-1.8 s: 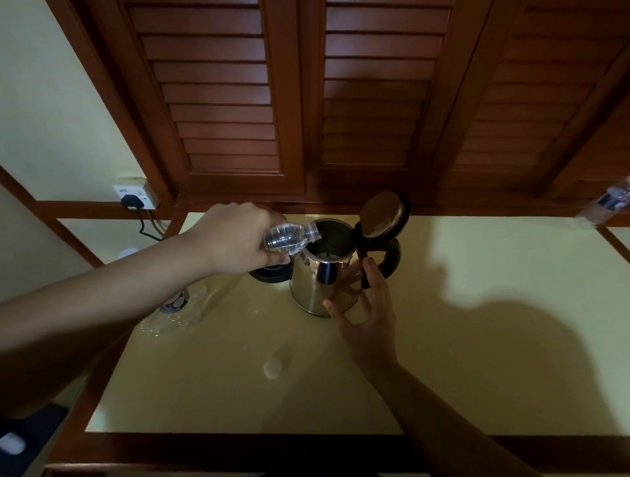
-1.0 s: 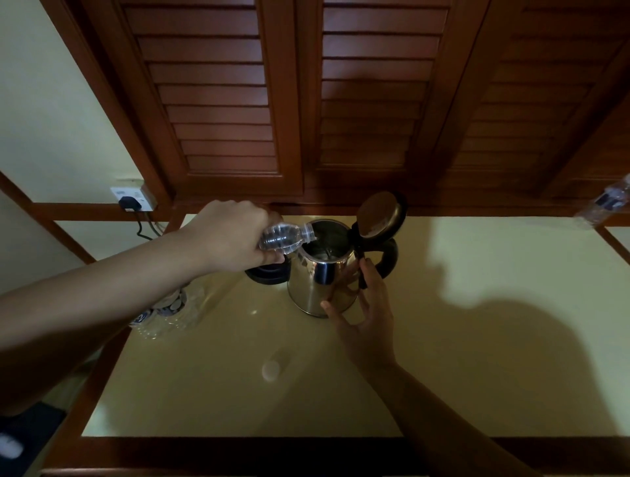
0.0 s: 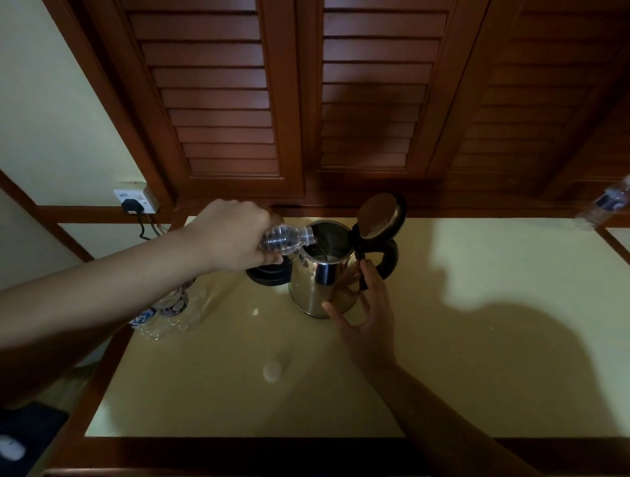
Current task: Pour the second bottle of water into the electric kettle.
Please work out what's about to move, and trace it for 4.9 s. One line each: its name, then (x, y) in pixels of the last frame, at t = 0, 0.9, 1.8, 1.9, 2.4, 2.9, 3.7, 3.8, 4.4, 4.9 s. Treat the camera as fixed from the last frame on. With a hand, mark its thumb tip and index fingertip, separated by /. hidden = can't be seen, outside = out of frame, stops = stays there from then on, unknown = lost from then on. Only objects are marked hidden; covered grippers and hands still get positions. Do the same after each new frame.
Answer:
clear unlabeled plastic bottle: (271, 239) (272, 239) (275, 236) (276, 236) (282, 234) (299, 229) (298, 233) (309, 265) (332, 353) (332, 352)
left hand: (290, 254)/(283, 226) (290, 254)/(286, 222) (289, 249)/(286, 223) (287, 250)/(284, 224) (287, 244)/(271, 228) (273, 232)/(284, 221) (315, 254)/(314, 213) (323, 284)/(317, 243) (332, 384)/(327, 330) (291, 378)/(291, 360)
right hand: (326, 305)/(366, 260) (326, 304)/(365, 260) (326, 303)/(366, 259) (326, 304)/(366, 259) (328, 303)/(366, 259) (327, 305)/(366, 259) (328, 303)/(365, 260) (335, 305)/(365, 263) (314, 369)/(325, 322) (313, 367)/(328, 332)

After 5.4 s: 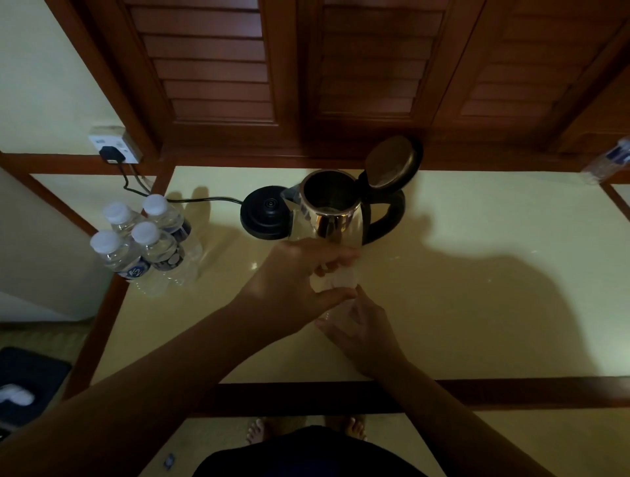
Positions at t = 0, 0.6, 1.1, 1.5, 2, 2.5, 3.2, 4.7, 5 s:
clear unlabeled plastic bottle: (340, 305) (339, 309) (337, 310) (335, 310) (336, 309) (364, 301) (578, 271) outside outside
white bottle cap: (342, 278) (347, 283) (350, 284) (350, 281) (354, 280) (374, 275) (623, 243) outside outside
left hand: (350, 292)/(355, 250) (348, 297)/(368, 268) (351, 296)/(354, 274) (361, 292)/(345, 277) (359, 295)/(351, 275) (384, 297)/(390, 254) (528, 271)/(531, 238) (566, 215)/(557, 187) (565, 217)/(553, 189)
right hand: (319, 317)/(332, 296) (320, 316)/(330, 289) (320, 319)/(326, 294) (318, 320)/(330, 286) (318, 319)/(326, 293) (347, 318)/(358, 297) (559, 279)/(586, 269) (619, 183)/outside outside

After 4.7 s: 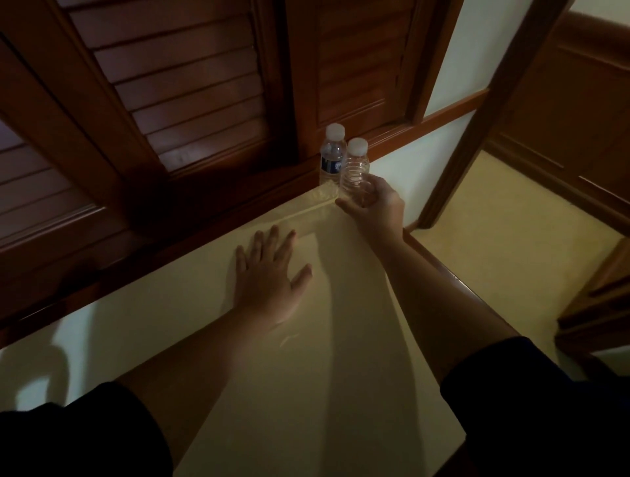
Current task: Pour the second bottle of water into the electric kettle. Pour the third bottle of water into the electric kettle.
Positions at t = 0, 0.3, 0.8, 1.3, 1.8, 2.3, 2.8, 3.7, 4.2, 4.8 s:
left hand: (307, 263)/(289, 227) (307, 265)/(290, 230) (251, 388)/(250, 360) outside unknown
right hand: (339, 199)/(363, 176) (347, 230)/(386, 198) (301, 396)/(304, 353) outside unknown

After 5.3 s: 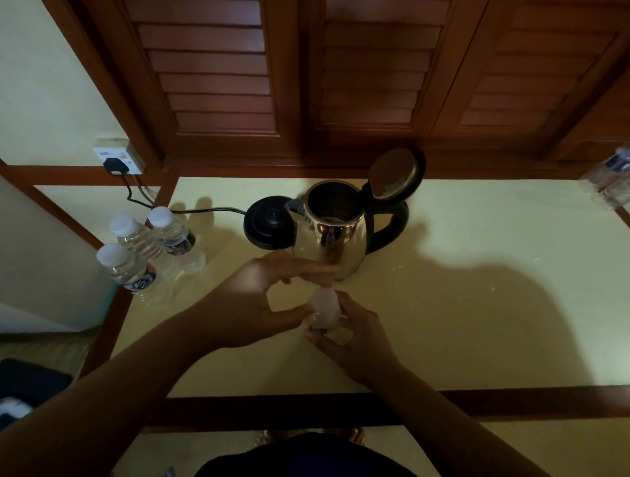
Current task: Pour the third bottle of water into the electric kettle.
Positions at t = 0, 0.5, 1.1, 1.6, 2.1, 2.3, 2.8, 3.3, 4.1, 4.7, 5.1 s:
plastic water bottle with blue label: (325, 318) (329, 318) (323, 312) (321, 313) (319, 306) (304, 283) (282, 221) (283, 214) (285, 206) stops
white bottle cap: (325, 299) (325, 294) (267, 320) hidden hidden hidden (269, 323) stops
left hand: (313, 311)/(335, 266) (335, 307)/(315, 286) (269, 334)/(271, 314) (307, 334)/(307, 287) (325, 327)/(324, 292) (311, 305)/(307, 272) (291, 245)/(287, 203) (297, 230)/(292, 193) (290, 224)/(293, 182) (292, 223)/(298, 181) (291, 222)/(299, 181)
right hand: (307, 328)/(317, 292) (309, 326)/(319, 291) (306, 327)/(319, 292) (350, 347)/(333, 290) (329, 281)/(377, 228) (321, 270)/(373, 223) (325, 266)/(372, 222) stops

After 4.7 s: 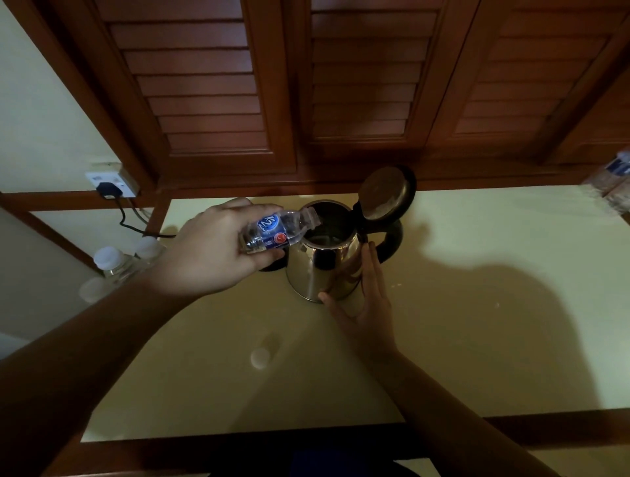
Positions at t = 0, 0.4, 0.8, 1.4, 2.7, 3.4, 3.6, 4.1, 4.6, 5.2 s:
plastic water bottle with blue label: (273, 231) (273, 230) (275, 229) (276, 227) (278, 224) (280, 223) (282, 223) (283, 222) (295, 222) (293, 211)
left hand: (280, 251)/(286, 206) (280, 250)/(287, 206) (280, 250)/(288, 204) (280, 249)/(287, 201) (281, 244)/(292, 193) (282, 242)/(299, 195) (286, 241)/(301, 194) (285, 239)/(302, 195) (290, 230)/(312, 204) (292, 226)/(299, 198)

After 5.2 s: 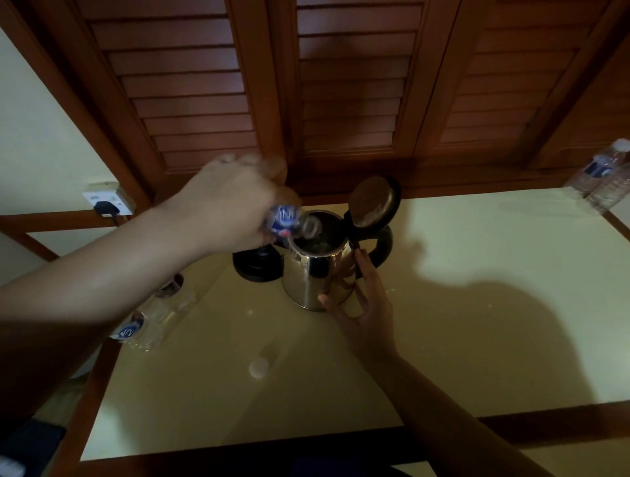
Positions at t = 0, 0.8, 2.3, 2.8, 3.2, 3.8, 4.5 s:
plastic water bottle with blue label: (285, 221) (309, 352) (311, 354) (314, 350) (316, 350) (483, 325) outside
white bottle cap: (259, 368) hidden (302, 336) (305, 331) (312, 335) (504, 305) outside
left hand: (285, 236)/(291, 209) (307, 380)/(310, 325) (325, 356)/(314, 321) (316, 347)/(319, 312) (313, 347)/(337, 326) (445, 325)/(456, 287) (561, 254)/(536, 222)
right hand: (324, 294)/(360, 249) (303, 377)/(315, 319) (304, 370)/(310, 327) (308, 365)/(315, 325) (314, 365)/(323, 326) (458, 347)/(483, 320) outside

